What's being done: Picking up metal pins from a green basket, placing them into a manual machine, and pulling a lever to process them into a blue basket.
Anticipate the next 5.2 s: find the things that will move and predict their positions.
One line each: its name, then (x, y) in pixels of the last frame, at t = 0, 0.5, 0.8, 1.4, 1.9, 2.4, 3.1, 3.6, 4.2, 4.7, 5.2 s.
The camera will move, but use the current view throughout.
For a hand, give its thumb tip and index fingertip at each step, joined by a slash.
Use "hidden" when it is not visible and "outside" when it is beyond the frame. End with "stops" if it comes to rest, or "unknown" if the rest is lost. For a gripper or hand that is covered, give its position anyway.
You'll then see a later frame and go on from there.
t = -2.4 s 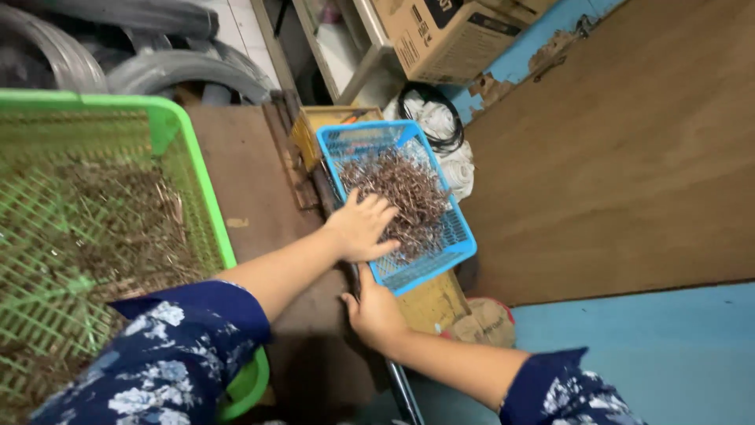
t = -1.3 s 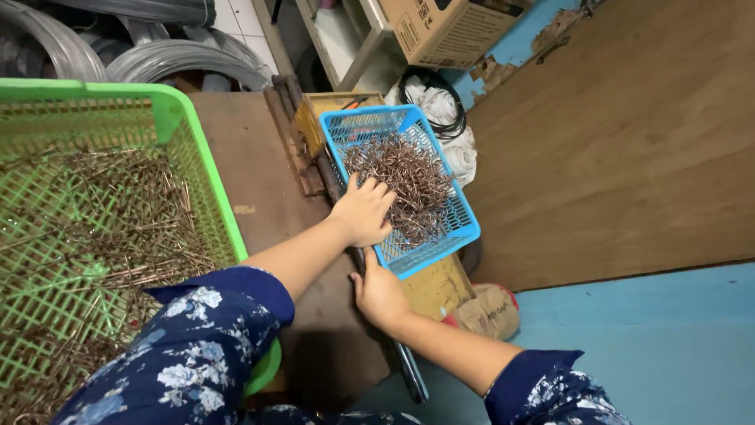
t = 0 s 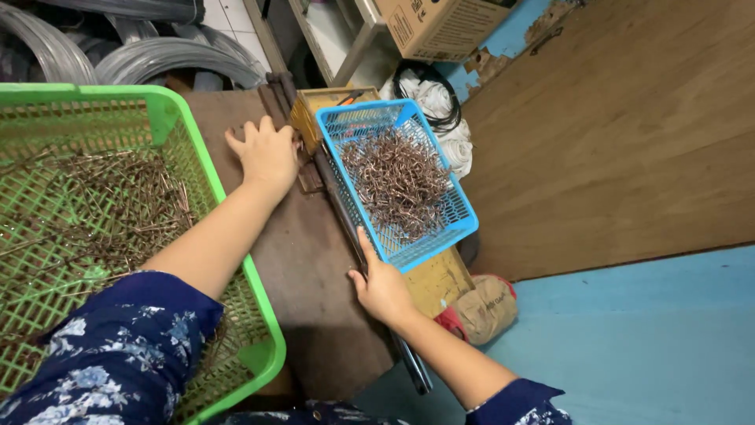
long metal machine lever: (352, 234) (367, 217) (390, 198) (354, 235) (349, 237) (355, 231) stops
small bunch of copper-colored pins: (300, 146) (300, 157) (301, 181) (317, 189) hidden hidden hidden hidden hidden hidden hidden
left hand: (293, 147)/(289, 143) (293, 158)/(292, 152) (293, 182)/(291, 178) (320, 202)/(316, 197) (287, 253)/(325, 193) (207, 293)/(192, 218) (190, 285)/(136, 220) (165, 274)/(151, 242) (166, 242)/(157, 241) (153, 234)/(153, 215) (138, 232)/(144, 215)
right hand: (352, 276)/(361, 229) (375, 270)/(375, 208) (396, 236)/(388, 179) (355, 275)/(360, 230) (353, 276)/(357, 233) (356, 267)/(364, 225) stops

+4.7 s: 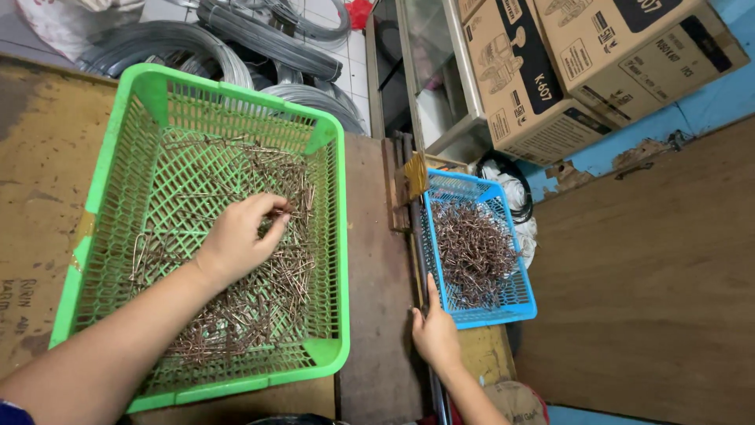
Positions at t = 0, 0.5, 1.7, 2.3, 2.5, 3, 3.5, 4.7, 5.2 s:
long metal machine lever: (421, 277) (421, 277) (424, 280) (424, 282) (425, 280) (456, 268) (467, 265) (428, 282) (423, 288)
small bunch of copper-colored pins: (281, 214) (279, 208) (280, 242) (280, 244) (281, 246) (359, 216) (384, 199) (399, 194) (399, 194)
left hand: (286, 219)/(289, 206) (277, 214)/(282, 204) (281, 251)/(289, 237) (273, 249)/(286, 238) (275, 249)/(288, 241) (335, 222)/(335, 225) (370, 200)/(374, 199) (444, 234)/(451, 207) (473, 287)/(470, 253)
right hand: (416, 312)/(432, 275) (416, 310)/(431, 274) (417, 315)/(434, 278) (416, 320)/(433, 279) (415, 321)/(433, 278) (450, 313)/(458, 263) (466, 305)/(470, 261) (422, 317)/(431, 281) (413, 321)/(429, 294)

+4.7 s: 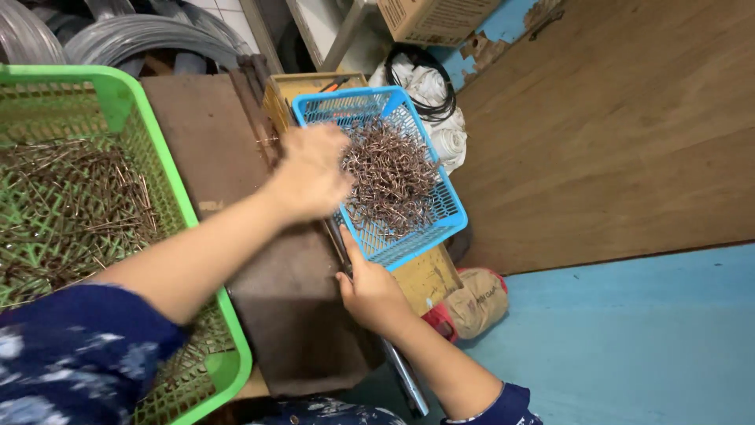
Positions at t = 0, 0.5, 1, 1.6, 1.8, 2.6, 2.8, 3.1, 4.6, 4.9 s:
small bunch of copper-colored pins: (270, 141) (270, 141) hidden hidden hidden (278, 139) (279, 138) (273, 139) (293, 173) hidden
left hand: (343, 173)/(341, 138) (391, 223)/(382, 184) (388, 225)/(384, 190) (385, 224)/(384, 190) (388, 225)/(382, 192) (260, 134)/(265, 135) (264, 130)/(270, 136) (267, 138)/(268, 139) (292, 171)/(280, 178) (271, 143)/(258, 106)
right hand: (340, 278)/(342, 232) (335, 281)/(348, 244) (338, 272)/(347, 255) (341, 270)/(353, 252) (342, 274)/(349, 251) (337, 274)/(347, 237) (337, 277)/(346, 236) (344, 281)/(351, 233) (334, 280)/(344, 229) (331, 280)/(343, 229)

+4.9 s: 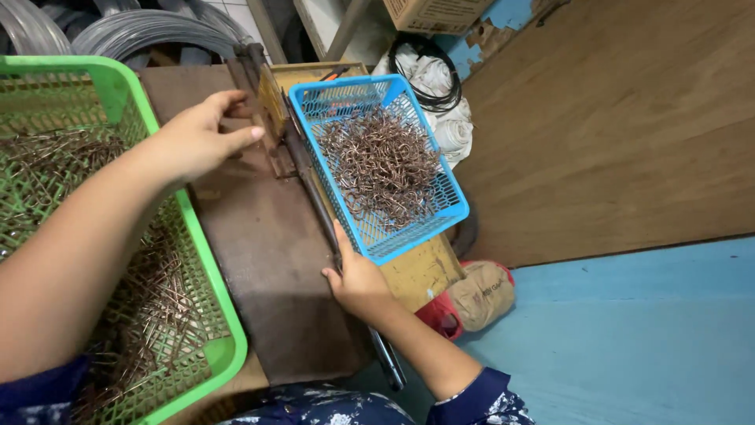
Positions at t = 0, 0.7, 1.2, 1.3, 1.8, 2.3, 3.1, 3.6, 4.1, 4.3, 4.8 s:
long metal machine lever: (326, 224) (343, 215) (345, 213) (345, 216) (340, 217) (334, 214) stops
left hand: (259, 132)/(246, 95) (189, 198)/(173, 166) (148, 267)/(81, 205) (150, 266)/(87, 202) (147, 264)/(87, 200) (122, 267)/(93, 228) (79, 239)/(78, 229) (44, 247)/(64, 211) (70, 248)/(81, 235) (86, 223)/(99, 217) (60, 256)/(91, 228)
right hand: (326, 273)/(337, 221) (340, 251)/(351, 207) (347, 247)/(355, 206) (346, 248)/(353, 208) (340, 254)/(350, 213) (334, 258)/(344, 209) (330, 261)/(341, 212) (328, 263)/(340, 212) (328, 262)/(340, 213) (330, 261)/(342, 212) (333, 254)/(343, 209)

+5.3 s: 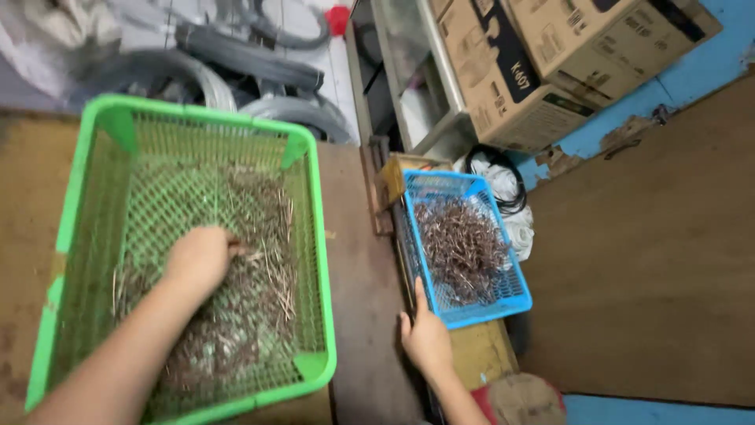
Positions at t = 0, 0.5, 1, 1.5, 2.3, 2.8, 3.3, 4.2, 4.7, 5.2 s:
long metal machine lever: (409, 281) (409, 282) (409, 279) (426, 270) (443, 266) (422, 280) (417, 279) (416, 288) stops
small bunch of copper-colored pins: (241, 248) (241, 247) (246, 249) (344, 221) (376, 200) (379, 196) hidden hidden hidden hidden
left hand: (236, 252)/(236, 251) (240, 246)/(241, 237) (245, 251)/(247, 244) (328, 229)/(330, 227) (360, 196)/(361, 200) (373, 199)/(373, 199) (376, 208)/(381, 181) (470, 293)/(465, 265) (459, 299)/(459, 273) (463, 298)/(462, 269)
right hand: (402, 316)/(421, 278) (403, 316)/(417, 279) (400, 318)/(417, 276) (421, 310)/(433, 262) (434, 309)/(442, 260) (416, 314)/(426, 273) (413, 310)/(422, 272) (410, 319)/(423, 307) (407, 322)/(416, 312) (408, 322)/(420, 305)

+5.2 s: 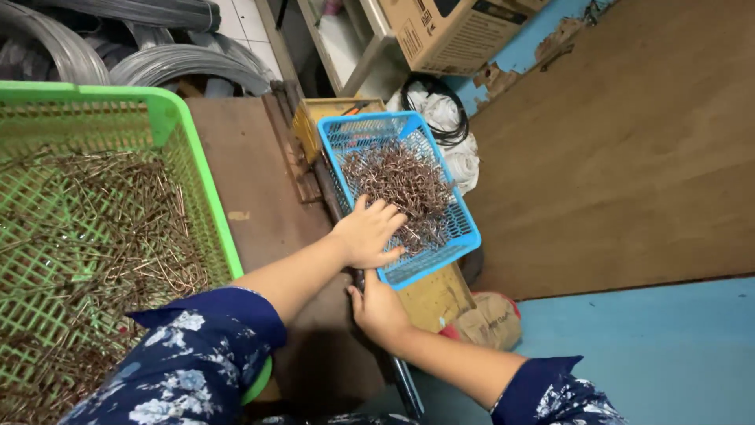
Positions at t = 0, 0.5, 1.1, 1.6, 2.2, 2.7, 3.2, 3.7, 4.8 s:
long metal machine lever: (350, 250) (349, 254) (383, 218) (356, 237) (344, 245) (347, 247) (349, 234) stops
left hand: (404, 252)/(400, 221) (292, 167)/(279, 145) (289, 178)/(288, 178) (265, 205)/(257, 206) (278, 147)/(250, 85) (170, 236)/(149, 221) (187, 278)/(116, 217) (179, 277)/(154, 242) (114, 205)/(113, 203)
right hand: (351, 289)/(362, 268) (344, 287)/(355, 249) (383, 256)/(387, 203) (360, 287)/(362, 227) (346, 292)/(351, 239) (349, 287)/(355, 238) (353, 273)/(358, 224) (354, 275)/(358, 227) (352, 278)/(356, 231)

